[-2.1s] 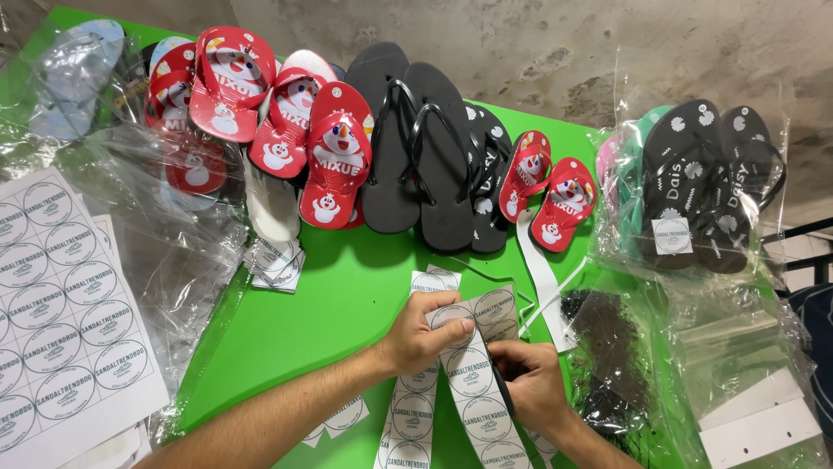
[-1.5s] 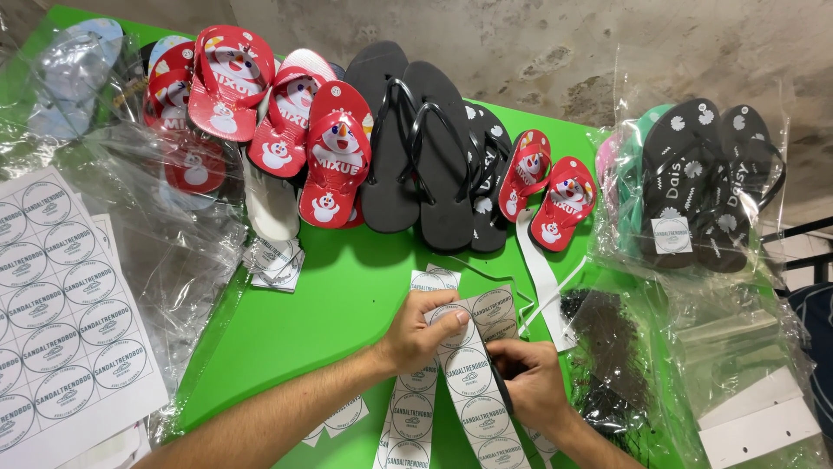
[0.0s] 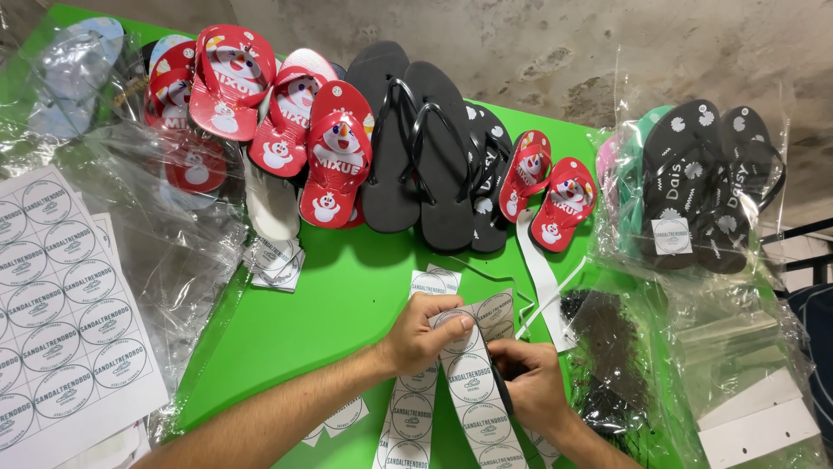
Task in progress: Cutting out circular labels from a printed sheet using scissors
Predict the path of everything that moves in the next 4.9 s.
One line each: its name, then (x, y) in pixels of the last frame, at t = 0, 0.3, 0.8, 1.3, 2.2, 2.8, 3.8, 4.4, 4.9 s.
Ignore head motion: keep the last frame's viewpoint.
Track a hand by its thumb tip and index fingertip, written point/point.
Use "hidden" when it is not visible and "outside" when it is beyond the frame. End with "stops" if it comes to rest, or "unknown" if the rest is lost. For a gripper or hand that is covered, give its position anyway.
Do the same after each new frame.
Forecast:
black scissors: (500, 382) (500, 382) (500, 380) (499, 380) (500, 380) (500, 380) (499, 361) (513, 348) (533, 340)
strip of five round labels: (475, 391) (475, 391) (475, 391) (474, 392) (476, 392) (475, 392) (477, 389) (470, 356) (480, 328)
second strip of round labels: (496, 323) (494, 323) (495, 322) (494, 323) (494, 321) (493, 322) hidden (479, 332) (479, 332)
left hand: (469, 319)/(454, 339) (470, 319)/(451, 338) (470, 321)/(450, 339) (473, 323)/(457, 343) (475, 324)/(454, 343) (474, 326)/(457, 345) (472, 323)/(458, 342) (436, 282)/(429, 298) (480, 334)/(478, 337)
right hand: (467, 375)/(468, 360) (468, 373)/(469, 359) (469, 372)/(469, 354) (468, 372)/(468, 354) (468, 374)/(470, 355) (467, 375)/(468, 354) (471, 365)/(474, 344) (481, 364)/(491, 346) (500, 346)/(512, 329)

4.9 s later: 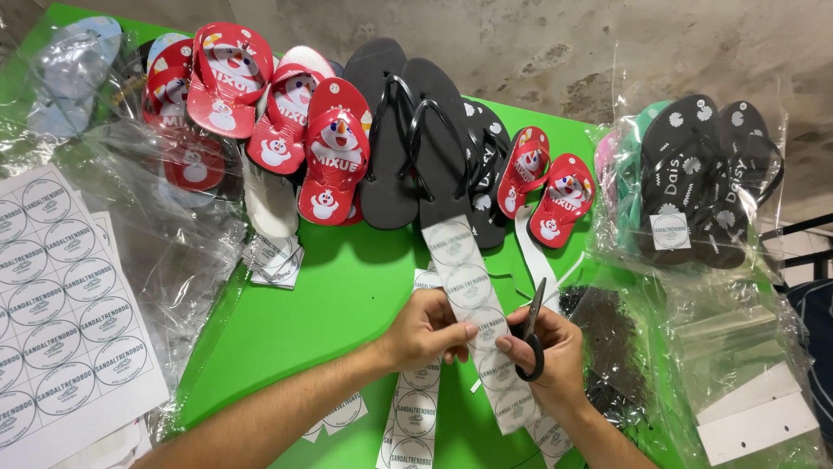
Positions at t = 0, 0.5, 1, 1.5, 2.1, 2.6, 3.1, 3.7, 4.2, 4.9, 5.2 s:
black scissors: (531, 335) (529, 334) (540, 325) (553, 324) (492, 360) (494, 349) stops
strip of five round labels: (479, 323) (444, 285) (420, 279) (423, 291) (404, 281) (418, 289) (415, 307) (415, 308) stops
left hand: (478, 330)/(477, 332) (474, 325)/(467, 332) (471, 310)/(472, 325) (469, 309)/(468, 335) (454, 290)/(460, 318) (468, 297)/(469, 329) (474, 305)/(472, 333) (471, 302)/(482, 316) (471, 302)/(483, 314) (470, 306)/(483, 320) (471, 306)/(476, 319)
right hand: (499, 341)/(510, 324) (496, 338)/(508, 320) (506, 326)/(521, 307) (522, 320)/(544, 301) (464, 374)/(475, 362) (470, 360)/(473, 341) stops

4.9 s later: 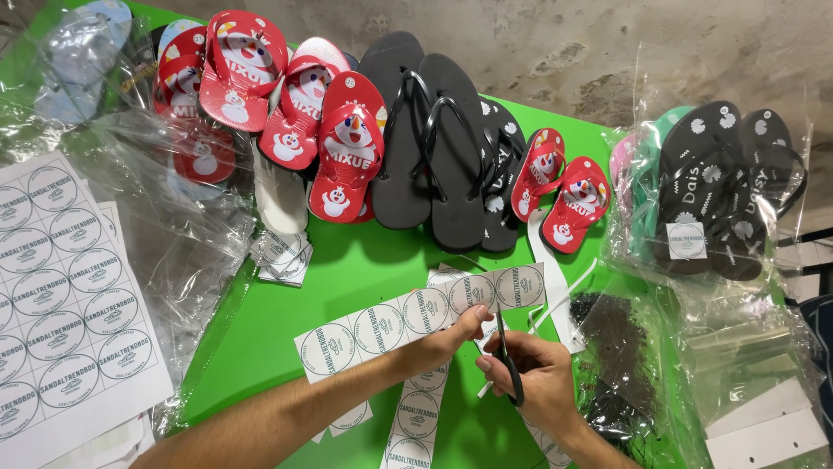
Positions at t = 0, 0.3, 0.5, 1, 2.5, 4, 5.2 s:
left hand: (482, 311)/(494, 324) (485, 311)/(488, 325) (484, 311)/(488, 327) (482, 313)/(488, 333) (483, 315)/(489, 338) (483, 319)/(470, 354) (482, 321)/(473, 354)
right hand: (481, 360)/(485, 350) (482, 363)/(487, 352) (483, 364)/(486, 355) (483, 365)/(488, 358) (485, 365)/(489, 369) (484, 367)/(488, 359) (486, 367)/(504, 358)

